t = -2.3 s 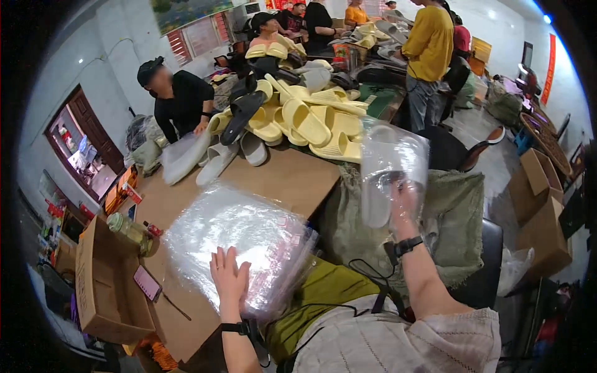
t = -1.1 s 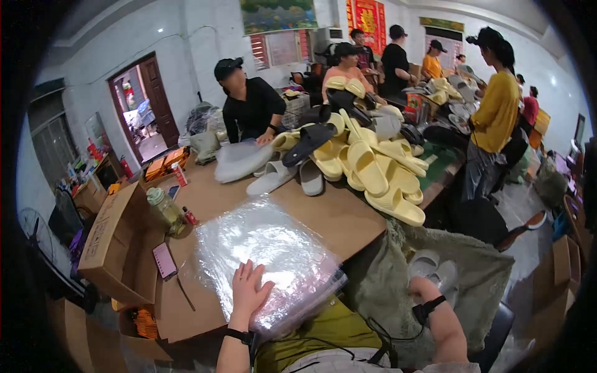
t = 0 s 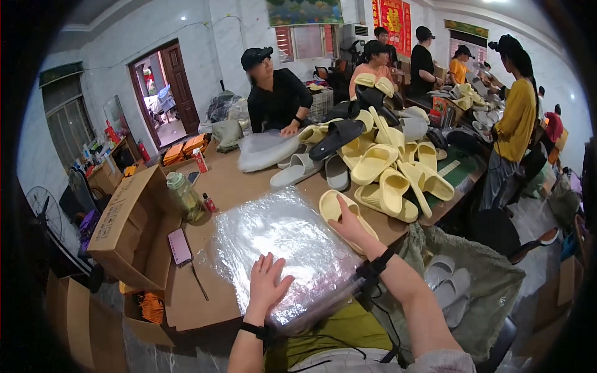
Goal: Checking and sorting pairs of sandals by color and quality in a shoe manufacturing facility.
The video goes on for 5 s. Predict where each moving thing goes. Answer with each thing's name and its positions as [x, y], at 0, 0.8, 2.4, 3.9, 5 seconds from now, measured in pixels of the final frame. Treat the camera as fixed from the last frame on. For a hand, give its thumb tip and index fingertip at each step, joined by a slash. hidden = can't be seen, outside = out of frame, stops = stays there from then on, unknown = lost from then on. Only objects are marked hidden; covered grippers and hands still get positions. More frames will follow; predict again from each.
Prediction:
pair of yellow sandals: hidden [415, 174] [307, 222] [308, 223] [315, 219]
yellow slide sandal: [346, 220] [360, 223] stops
right hand: [332, 223]/[340, 197] [418, 185]/[426, 175] [307, 226]/[318, 214] [314, 220]/[323, 211] [316, 216]/[329, 213]

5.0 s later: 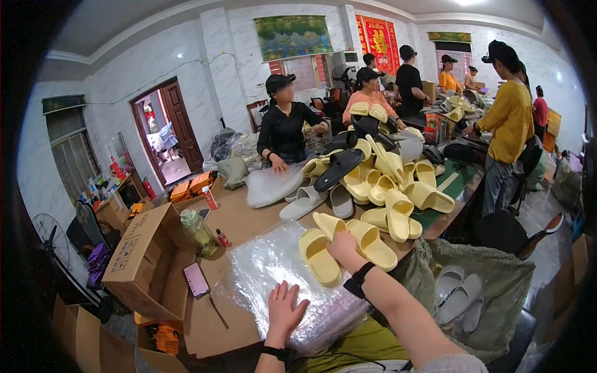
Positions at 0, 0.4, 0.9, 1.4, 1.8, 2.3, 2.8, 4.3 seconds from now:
pair of yellow sandals: [325, 246] [293, 257] [299, 272] [305, 270] [305, 277] [311, 269] [332, 277] [355, 310]
left hand: [307, 302]/[296, 287] [305, 301]/[294, 288] [302, 303]/[295, 290] [303, 303]/[296, 290] [303, 304]/[296, 290] [310, 302]/[297, 285] [314, 310]/[298, 284] [311, 301]/[309, 293]
right hand: [325, 243]/[337, 240] [300, 252]/[311, 246] [298, 266]/[311, 259] [315, 262]/[320, 252] [311, 274]/[317, 265] [316, 264]/[322, 262] [333, 277]/[337, 271] [367, 312]/[364, 300]

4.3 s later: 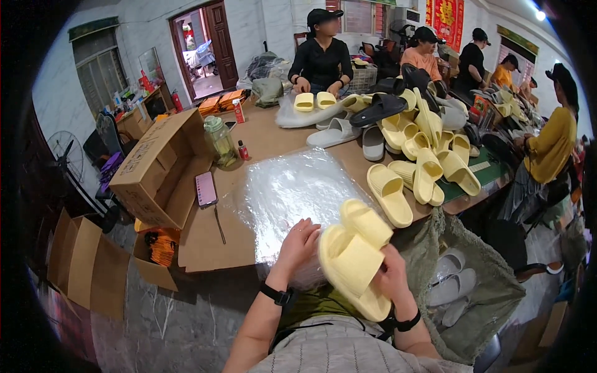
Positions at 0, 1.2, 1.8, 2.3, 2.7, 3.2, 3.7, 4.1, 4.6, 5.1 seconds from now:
pair of yellow sandals: [358, 256] [332, 206] [332, 208] [328, 211] [327, 211] [332, 211] [343, 216] [458, 227] [459, 285] [458, 300]
clear plastic bag: [298, 205] [326, 210] [327, 210] [324, 212] [325, 212] [329, 212] [341, 217] [456, 230] [458, 284] [457, 299]
left hand: [316, 235]/[317, 227] [324, 260]/[334, 245] [297, 229]/[289, 208] [296, 231]/[288, 208] [296, 232]/[290, 209] [294, 230]/[285, 206] [287, 227]/[279, 206] [292, 227]/[284, 207] stops
right hand: [369, 263]/[370, 249] [318, 214]/[328, 202] [322, 223]/[324, 217] [309, 214]/[326, 208] [310, 212]/[322, 207] [315, 210]/[321, 206] [334, 221]/[340, 222] [458, 237]/[461, 232] [438, 284]/[453, 285] [432, 235]/[440, 230]

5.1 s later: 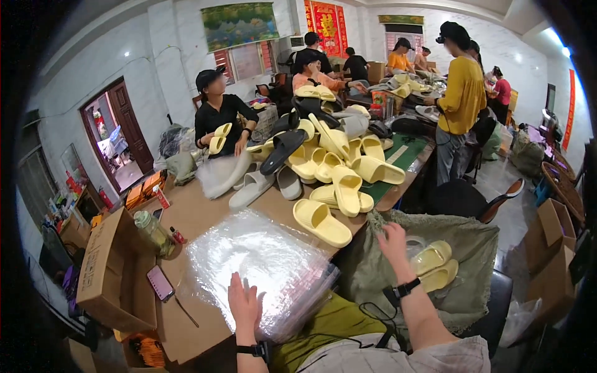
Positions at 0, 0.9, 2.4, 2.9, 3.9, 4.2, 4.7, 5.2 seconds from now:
yellow slide sandal: [322, 223] [307, 187] [250, 281] [250, 282] [252, 286] [253, 286] [264, 274] [281, 277]
yellow slide sandal: [330, 197] [347, 193] [268, 258] [270, 259] [272, 259] [271, 257] [287, 250] [304, 251]
left hand: [252, 289]/[236, 274] [257, 290]/[237, 276] [258, 290]/[249, 282] [258, 290]/[247, 282] [259, 287]/[249, 279] [264, 288]/[253, 279] [261, 292]/[247, 279] [263, 290]/[248, 280]
right hand: [379, 236]/[384, 229] [325, 207]/[318, 208] [272, 259]/[272, 254] [265, 268]/[265, 266] [267, 270]/[273, 269] [263, 281]/[273, 273] [278, 267]/[286, 262] [292, 268]/[300, 266]

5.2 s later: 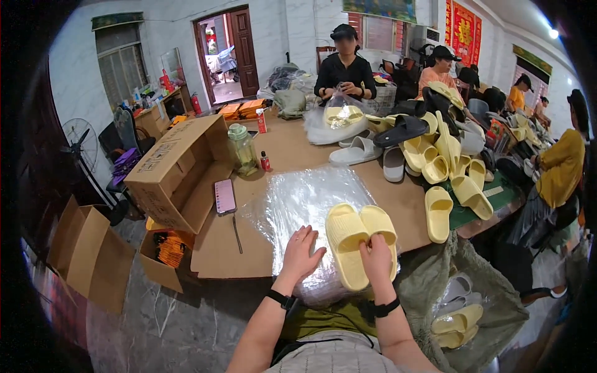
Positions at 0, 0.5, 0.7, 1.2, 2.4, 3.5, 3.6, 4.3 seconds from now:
yellow slide sandal: [347, 245] [377, 263] [379, 272] [376, 272] [372, 274] [344, 297] [341, 298] [349, 288]
yellow slide sandal: [381, 233] [405, 247] [406, 252] [402, 251] [399, 252] [365, 261] [360, 261] [383, 267]
clear plastic bag: [317, 222] [317, 222] [317, 222] [317, 222] [323, 225] [323, 221] [322, 221] [339, 222]
left hand: [323, 249]/[315, 232] [324, 254]/[321, 241] [323, 253]/[320, 245] [323, 259]/[321, 245] [331, 256]/[334, 247] stops
right hand: [362, 243]/[369, 246] [393, 264]/[400, 267] [395, 273]/[402, 273] [392, 273]/[396, 269] [389, 274]/[393, 267] [366, 288]/[368, 273] [362, 291]/[363, 276] [358, 283]/[366, 281]

